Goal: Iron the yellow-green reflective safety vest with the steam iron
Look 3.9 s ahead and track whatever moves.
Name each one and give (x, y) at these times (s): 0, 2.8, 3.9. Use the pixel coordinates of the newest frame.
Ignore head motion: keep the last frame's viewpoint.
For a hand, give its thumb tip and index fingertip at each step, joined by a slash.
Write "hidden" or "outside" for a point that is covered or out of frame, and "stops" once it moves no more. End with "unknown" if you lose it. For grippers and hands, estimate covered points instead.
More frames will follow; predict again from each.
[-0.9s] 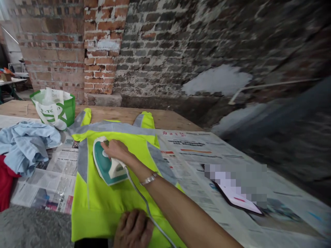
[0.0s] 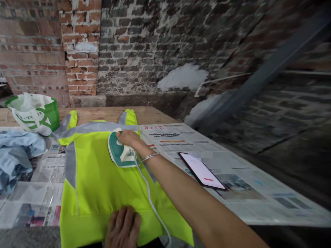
green and white steam iron: (122, 148) (100, 164) (106, 139)
left hand: (133, 228)/(139, 215) (108, 179)/(96, 168) (110, 149)/(101, 143)
right hand: (117, 134)/(122, 136) (127, 156)/(125, 149) (127, 152)/(127, 144)

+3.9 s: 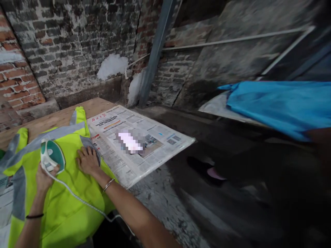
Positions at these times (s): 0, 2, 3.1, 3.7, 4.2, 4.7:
green and white steam iron: (52, 157) (79, 165) hidden (37, 169) (32, 177) (39, 181)
left hand: (58, 165)/(49, 163) (85, 174)/(74, 165) unknown
right hand: (77, 159)/(78, 150) (91, 153)/(87, 151) stops

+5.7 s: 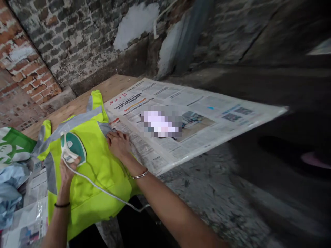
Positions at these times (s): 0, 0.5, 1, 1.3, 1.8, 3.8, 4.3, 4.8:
green and white steam iron: (72, 149) (80, 135) (89, 139) (89, 134) (78, 167) (101, 162) (94, 163) hidden
left hand: (80, 157)/(73, 154) (86, 144)/(79, 140) (94, 149)/(88, 144) (94, 143)/(89, 138) (84, 183)/(77, 181) (114, 175)/(98, 166) (103, 179)/(89, 169) unknown
right hand: (108, 139)/(107, 137) (109, 137)/(105, 136) (110, 138)/(105, 135) (110, 137)/(105, 135) (111, 140)/(107, 137) (121, 144)/(122, 137) (126, 149)/(125, 149) (127, 151)/(120, 147)

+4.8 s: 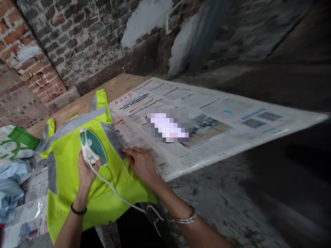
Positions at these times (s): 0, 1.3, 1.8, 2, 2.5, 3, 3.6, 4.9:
green and white steam iron: hidden (59, 159) (61, 163) (62, 164) (70, 163) (80, 151) (92, 133) (67, 163)

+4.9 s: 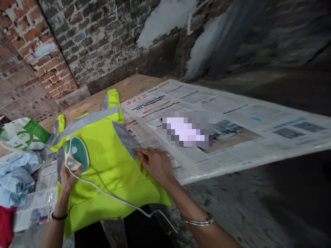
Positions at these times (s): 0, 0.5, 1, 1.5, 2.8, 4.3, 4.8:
green and white steam iron: (77, 156) (75, 151) (92, 142) (102, 136) (79, 173) hidden (78, 153)
left hand: (82, 165)/(75, 163) (80, 158)/(73, 155) (98, 151)/(91, 147) (106, 146)/(99, 142) (87, 190)/(79, 183) unknown
right hand: (141, 154)/(135, 150) (137, 150)/(135, 148) (112, 133)/(113, 127) (116, 130)/(115, 125) (116, 131)/(114, 126) (108, 121)/(109, 115) (119, 151)/(118, 143)

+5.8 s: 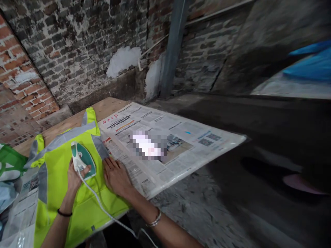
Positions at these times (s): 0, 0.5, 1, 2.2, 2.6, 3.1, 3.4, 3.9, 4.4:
green and white steam iron: (83, 161) (86, 155) (63, 187) (57, 179) (63, 169) (80, 170) (84, 161) (81, 146) (87, 166)
left hand: (89, 165)/(82, 159) (92, 158)/(85, 152) (69, 196)/(62, 186) (62, 184)/(56, 177) (69, 173)/(64, 167) (86, 178)/(78, 168) (89, 165)/(82, 159) (84, 146)/(81, 145) (93, 175)/(86, 165)
right hand: (104, 170)/(101, 161) (107, 170)/(104, 161) (109, 171)/(104, 162) (108, 171)/(104, 164) (107, 171)/(104, 163) (107, 170)/(103, 162) (114, 176)/(108, 167) (113, 178)/(107, 170) (112, 177)/(106, 170)

